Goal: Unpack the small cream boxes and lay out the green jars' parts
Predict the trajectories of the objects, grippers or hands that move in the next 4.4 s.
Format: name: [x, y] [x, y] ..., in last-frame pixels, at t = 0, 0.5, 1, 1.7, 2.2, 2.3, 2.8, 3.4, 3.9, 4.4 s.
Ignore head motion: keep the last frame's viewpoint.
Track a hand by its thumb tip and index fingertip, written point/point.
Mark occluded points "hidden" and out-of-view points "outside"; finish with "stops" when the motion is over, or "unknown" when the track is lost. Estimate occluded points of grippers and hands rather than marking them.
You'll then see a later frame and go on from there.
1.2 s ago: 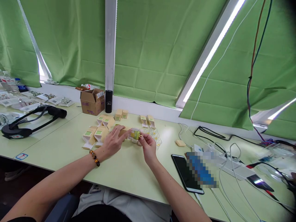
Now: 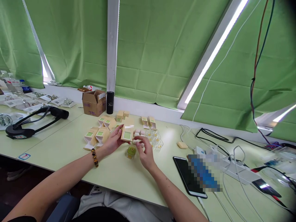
small cream box with green label: [127, 134] [133, 136] [134, 136] [134, 135] [136, 134] [136, 134] [136, 136] [133, 138] [134, 137] [135, 134]
left hand: [122, 129]/[126, 126] [126, 133]/[129, 127] [130, 141]/[130, 130] [130, 143]/[131, 132] [131, 143]/[131, 132] [131, 142]/[131, 133] [130, 148]/[132, 133] [130, 141]/[132, 137] [130, 140]/[131, 134] [129, 137]/[127, 136]
right hand: [137, 142]/[134, 139] [136, 140]/[134, 135] [138, 137]/[137, 135] [135, 139]/[137, 135] [138, 138]/[138, 135] [137, 138]/[137, 135] [140, 136]/[137, 135] [138, 137]/[136, 136] [140, 136]/[139, 134] [138, 140]/[139, 136]

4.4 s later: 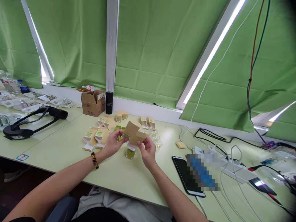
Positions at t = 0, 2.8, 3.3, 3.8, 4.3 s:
small cream box with green label: [134, 134] [139, 121] stops
green jar base: [130, 152] [130, 152] [131, 150] [130, 137] [134, 138]
clear plastic jar cover: [130, 156] [130, 156] [130, 155] [132, 141] [136, 141]
right hand: [137, 140]/[138, 136] [140, 141]/[138, 138] [145, 136]/[143, 137] [139, 138]/[134, 139] [137, 142]/[134, 137]

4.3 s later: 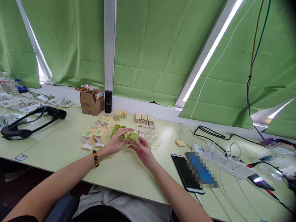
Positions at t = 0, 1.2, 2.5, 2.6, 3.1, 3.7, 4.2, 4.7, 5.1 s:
green jar base: [133, 136] [122, 132] [122, 131] [121, 131] [122, 131] [122, 130] [122, 130] [124, 134] [130, 134]
clear plastic jar cover: [135, 140] [139, 138] [152, 131] [150, 140] [150, 152] [157, 149] stops
white rounded jar insert: hidden [126, 134] [126, 133] [125, 133] [126, 133] [125, 132] [125, 133] [127, 134] [134, 136]
left hand: [131, 139]/[132, 130] [123, 128]/[124, 131] [123, 128]/[123, 131] [123, 128]/[124, 131] [123, 128]/[123, 131] [123, 128]/[123, 131] [123, 128]/[123, 130] [126, 131]/[127, 132] [127, 133]/[128, 131]
right hand: [136, 141]/[133, 136] [137, 141]/[142, 131] [151, 134]/[156, 135] [153, 143]/[156, 143] [151, 155]/[150, 151] [166, 152]/[162, 153] [163, 145]/[159, 144] [123, 140]/[129, 130] [131, 140]/[135, 132]

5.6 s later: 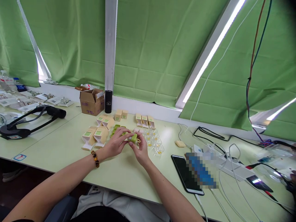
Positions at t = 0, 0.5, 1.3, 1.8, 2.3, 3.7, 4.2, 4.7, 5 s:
green jar base: [133, 139] [131, 137] [130, 136] [131, 136] [131, 135] [138, 132] [152, 126] stops
white rounded jar insert: hidden hidden [131, 141] [130, 140] [130, 140] [120, 126] [137, 145] [138, 146] [139, 147]
left hand: [127, 140]/[134, 135] [129, 140]/[131, 134] [128, 140]/[134, 134] [129, 141]/[135, 135] [128, 141]/[135, 135] [119, 126]/[121, 122] [138, 148]/[138, 142] [143, 150]/[141, 149] [142, 149]/[141, 149]
right hand: [129, 141]/[133, 134] [130, 139]/[130, 137] [131, 139]/[130, 132] [132, 138]/[130, 133] [132, 138]/[128, 132] [138, 135]/[141, 129] [151, 128]/[154, 123] stops

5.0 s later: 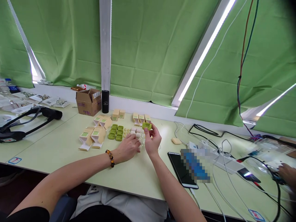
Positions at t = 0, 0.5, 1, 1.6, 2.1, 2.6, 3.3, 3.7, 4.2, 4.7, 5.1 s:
green jar base: [147, 126] [138, 128] [128, 136] [127, 133] [127, 135] [129, 138] [128, 139] [129, 137] [127, 136] [127, 140] [127, 140]
left hand: [139, 148]/[139, 147] [123, 133]/[126, 130] [124, 140]/[127, 135] [126, 137]/[126, 138] [122, 134]/[123, 137] [126, 138]/[128, 134] [126, 137]/[123, 140] [125, 138]/[126, 128] [126, 140]/[128, 131] [125, 140]/[131, 135] [125, 140]/[131, 135]
right hand: [146, 127]/[149, 122] [138, 132]/[140, 124] [128, 141]/[129, 129] [126, 141]/[130, 131] [128, 139]/[130, 132] [127, 142]/[129, 132] [128, 142]/[127, 133] [129, 142]/[126, 132] [135, 139]/[132, 132] [131, 139]/[127, 138] [131, 139]/[128, 141]

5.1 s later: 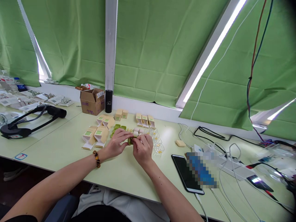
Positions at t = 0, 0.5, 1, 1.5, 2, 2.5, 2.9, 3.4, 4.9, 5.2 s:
green jar base: [130, 141] [131, 139] [129, 137] [123, 127] [120, 125] [121, 135] [122, 144] [122, 145] hidden hidden
left hand: [128, 140]/[135, 135] [129, 140]/[134, 134] [127, 137]/[131, 132] [123, 128]/[121, 126] [117, 123]/[118, 128] [124, 135]/[123, 136] [123, 142]/[121, 146] [119, 145]/[117, 148] [131, 145]/[135, 142] [130, 143]/[135, 140]
right hand: [134, 139]/[131, 141] [134, 140]/[131, 143] [134, 141]/[131, 143] [133, 139]/[131, 141] [132, 139]/[130, 140] [131, 140]/[130, 141] [132, 139]/[130, 141] [132, 142]/[127, 141] [140, 147]/[141, 142] [140, 149]/[142, 140]

